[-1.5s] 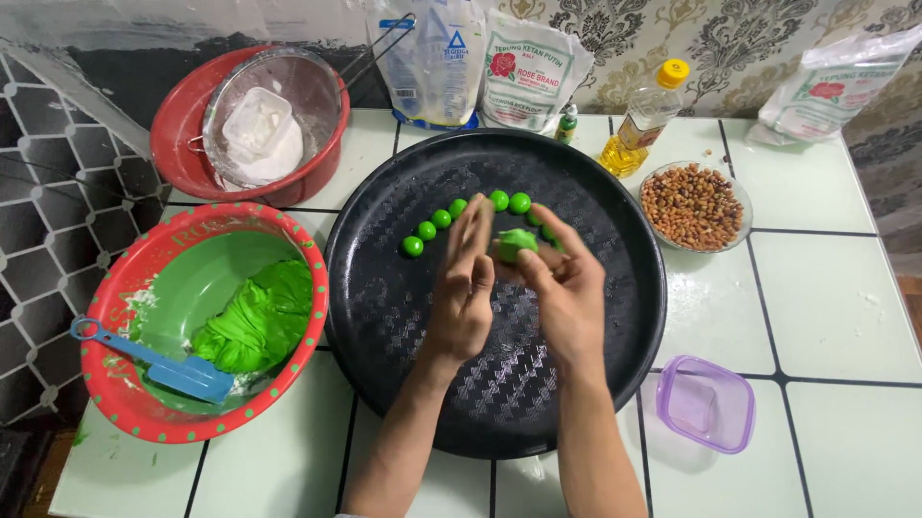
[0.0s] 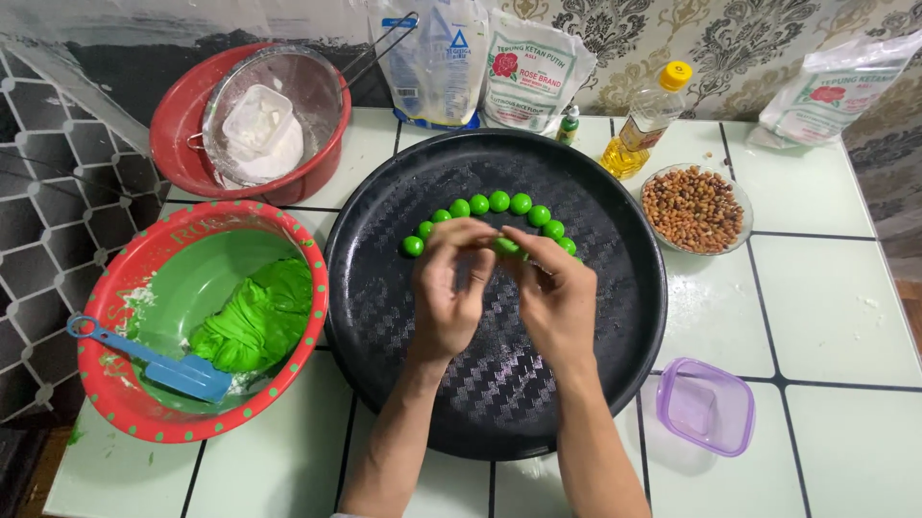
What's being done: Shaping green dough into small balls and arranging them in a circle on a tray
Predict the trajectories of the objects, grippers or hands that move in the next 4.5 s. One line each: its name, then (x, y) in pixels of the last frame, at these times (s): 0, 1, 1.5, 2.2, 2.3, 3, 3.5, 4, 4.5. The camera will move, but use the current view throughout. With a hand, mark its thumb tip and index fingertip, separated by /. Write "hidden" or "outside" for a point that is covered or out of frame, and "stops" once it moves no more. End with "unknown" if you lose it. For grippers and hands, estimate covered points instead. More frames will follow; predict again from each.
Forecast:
small piece of green dough: (507, 245) (448, 234) (510, 270) (463, 247) (488, 253) (508, 232) (515, 254) (496, 255) (468, 245)
left hand: (491, 250)/(493, 235) (452, 235)/(457, 217) (523, 272)/(532, 249) (458, 242)/(476, 228) (475, 253)/(505, 232) (492, 251)/(517, 222) (460, 267)/(488, 204) (476, 246)/(499, 230) (465, 243)/(477, 221)
right hand: (512, 260)/(504, 226) (524, 263)/(521, 209) (512, 278)/(530, 221) (534, 265)/(538, 225) (508, 271)/(520, 218) (530, 274)/(536, 210) (495, 269)/(530, 203) (518, 263)/(554, 199) (493, 268)/(508, 211)

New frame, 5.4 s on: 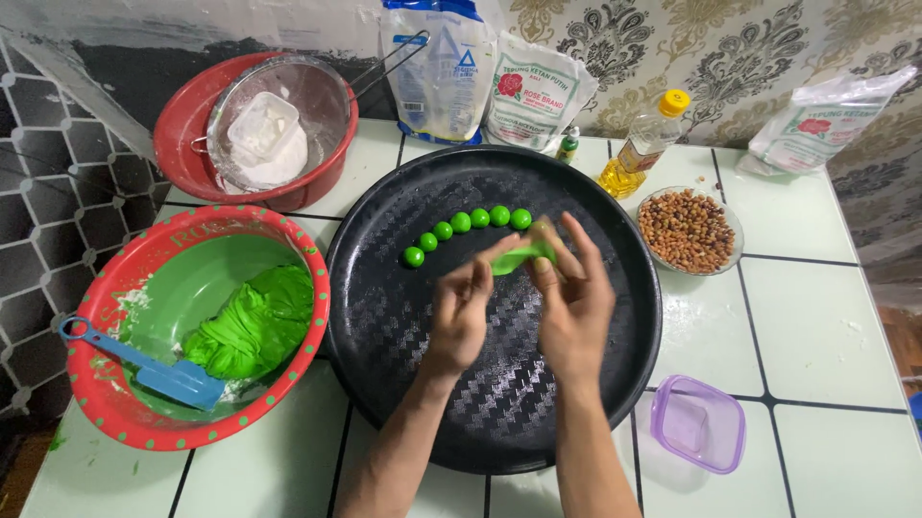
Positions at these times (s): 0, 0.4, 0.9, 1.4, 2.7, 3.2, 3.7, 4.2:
small piece of green dough: (519, 258) (443, 246) (520, 286) (501, 251) (431, 239) (540, 265) (528, 246) (505, 269)
left hand: (490, 261)/(514, 237) (449, 246)/(461, 229) (533, 295)/(528, 242) (497, 260)/(516, 233) (444, 245)/(446, 216) (487, 296)/(463, 208) (482, 264)/(518, 226) (484, 263)/(517, 246)
right hand: (530, 266)/(560, 217) (538, 271)/(534, 228) (521, 292)/(548, 223) (523, 290)/(567, 213) (556, 285)/(589, 214) (530, 275)/(565, 217) (535, 269)/(570, 209) (515, 280)/(526, 221)

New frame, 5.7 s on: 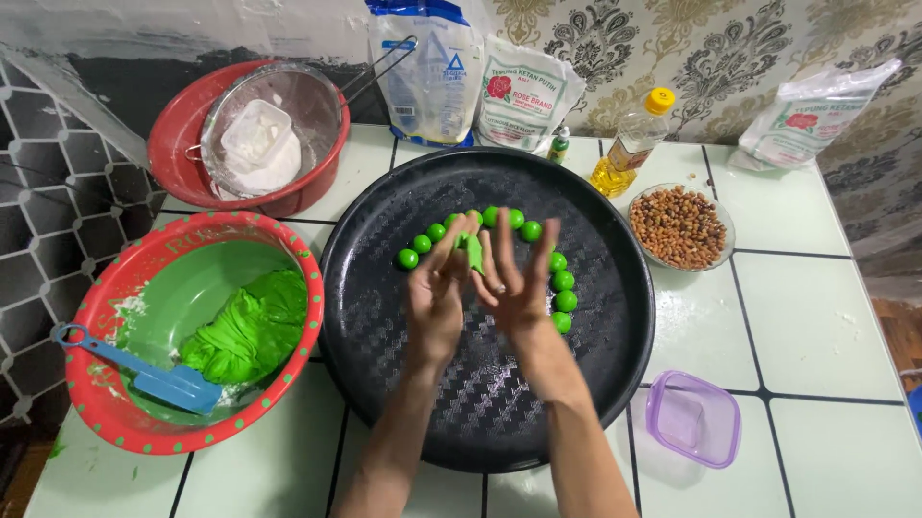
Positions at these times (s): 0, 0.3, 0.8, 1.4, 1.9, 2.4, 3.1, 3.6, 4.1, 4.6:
small piece of green dough: (473, 252) (477, 252) (466, 259) (535, 246) (508, 278) (477, 241) (520, 261) (504, 258) (471, 255) (434, 261)
left hand: (463, 251)/(464, 215) (486, 264)/(464, 223) (464, 274)/(484, 236) (406, 271)/(429, 196) (524, 294)/(526, 250) (476, 252)/(474, 220) (481, 286)/(511, 230) (474, 268)/(505, 236) (486, 266)/(471, 228) (432, 256)/(453, 244)
right hand: (508, 296)/(551, 213) (598, 339)/(580, 222) (498, 274)/(498, 228) (532, 259)/(554, 216) (496, 286)/(528, 225) (512, 308)/(562, 219) (508, 273)/(537, 219) (515, 271)/(565, 209) (519, 346)/(570, 242) (610, 274)/(538, 222)

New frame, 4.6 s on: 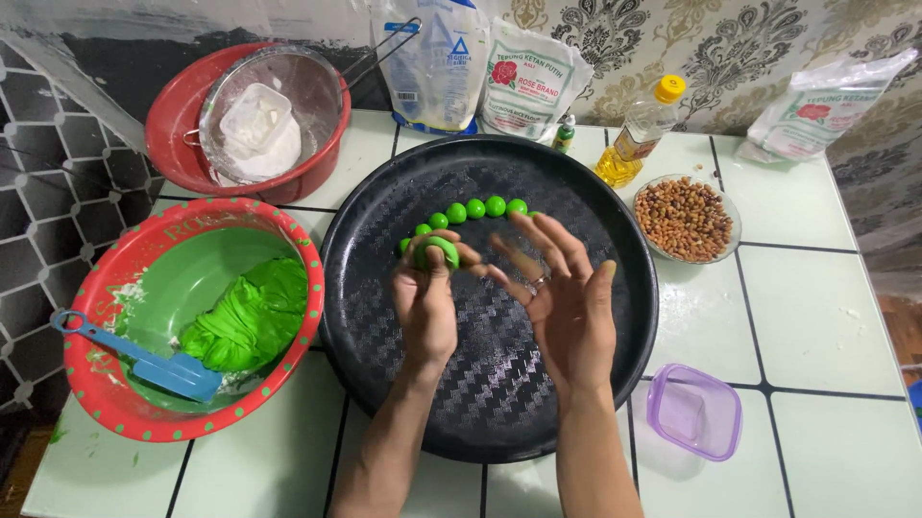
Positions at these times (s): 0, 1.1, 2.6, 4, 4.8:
small piece of green dough: (436, 252) (454, 218) (478, 236) (474, 249) hidden
left hand: (435, 247)/(457, 235) (419, 251)/(445, 196) (369, 260)/(465, 200) (452, 249)/(458, 232) (494, 276)/(504, 226)
right hand: (617, 267)/(544, 213) (624, 300)/(624, 205) (457, 304)/(503, 223) (632, 271)/(595, 195) (552, 283)/(543, 205)

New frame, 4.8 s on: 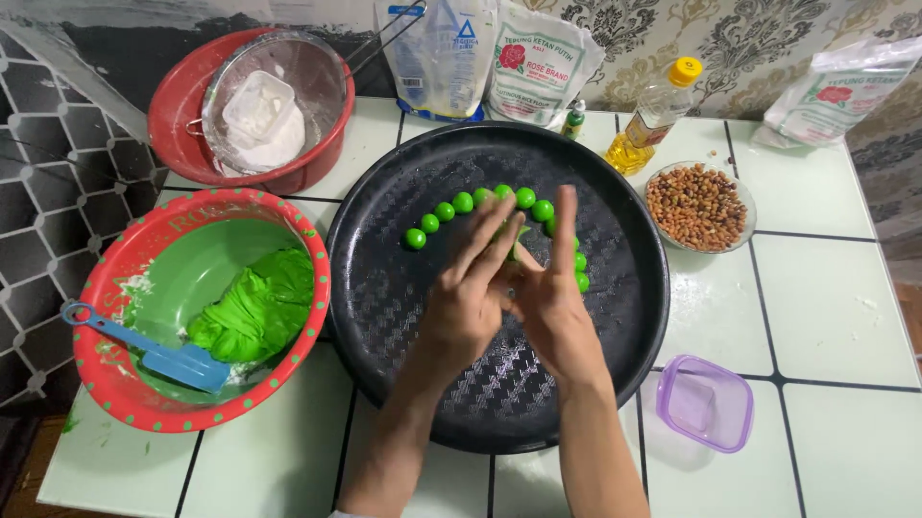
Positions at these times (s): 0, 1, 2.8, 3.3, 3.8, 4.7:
small piece of green dough: hidden hidden (461, 274) hidden hidden (531, 269)
left hand: (502, 268)/(512, 216) (456, 252)/(470, 190) (415, 236)/(462, 270) (491, 293)/(536, 257) (474, 315)/(528, 246) (480, 366)/(528, 277)
right hand: (563, 275)/(553, 194) (524, 292)/(509, 217) (558, 299)/(548, 238) (491, 254)/(538, 209) (552, 274)/(583, 206) (593, 206)/(597, 154)

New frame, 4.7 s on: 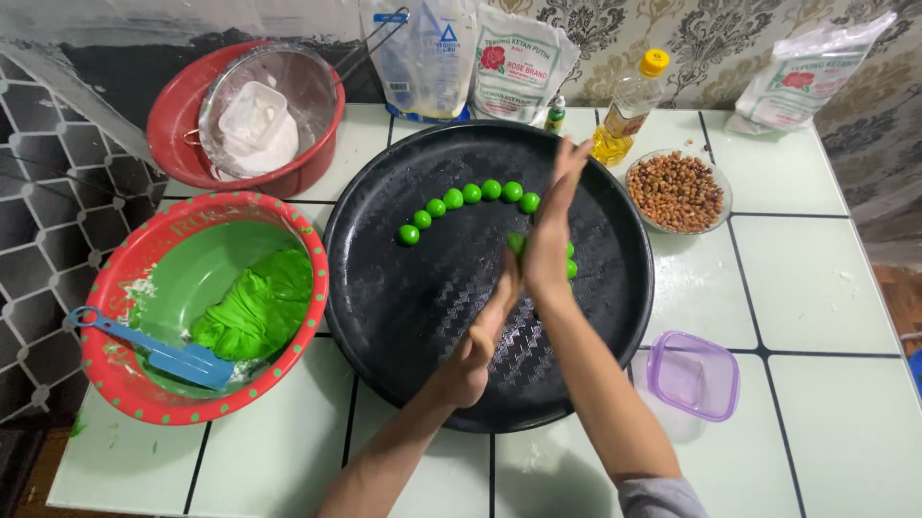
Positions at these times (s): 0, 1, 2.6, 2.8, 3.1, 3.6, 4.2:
small piece of green dough: (516, 245) hidden hidden (522, 313) stops
left hand: (471, 332)/(515, 254) (479, 258)/(501, 223) (511, 283)/(527, 235) (496, 285)/(513, 227) (469, 271)/(503, 220) (502, 299)/(530, 259) (466, 333)/(517, 265)
right hand: (569, 183)/(573, 138) (500, 267)/(503, 208) (504, 278)/(508, 225) (560, 248)/(586, 184) (502, 266)/(533, 213) (508, 282)/(542, 183) (572, 247)/(599, 187)

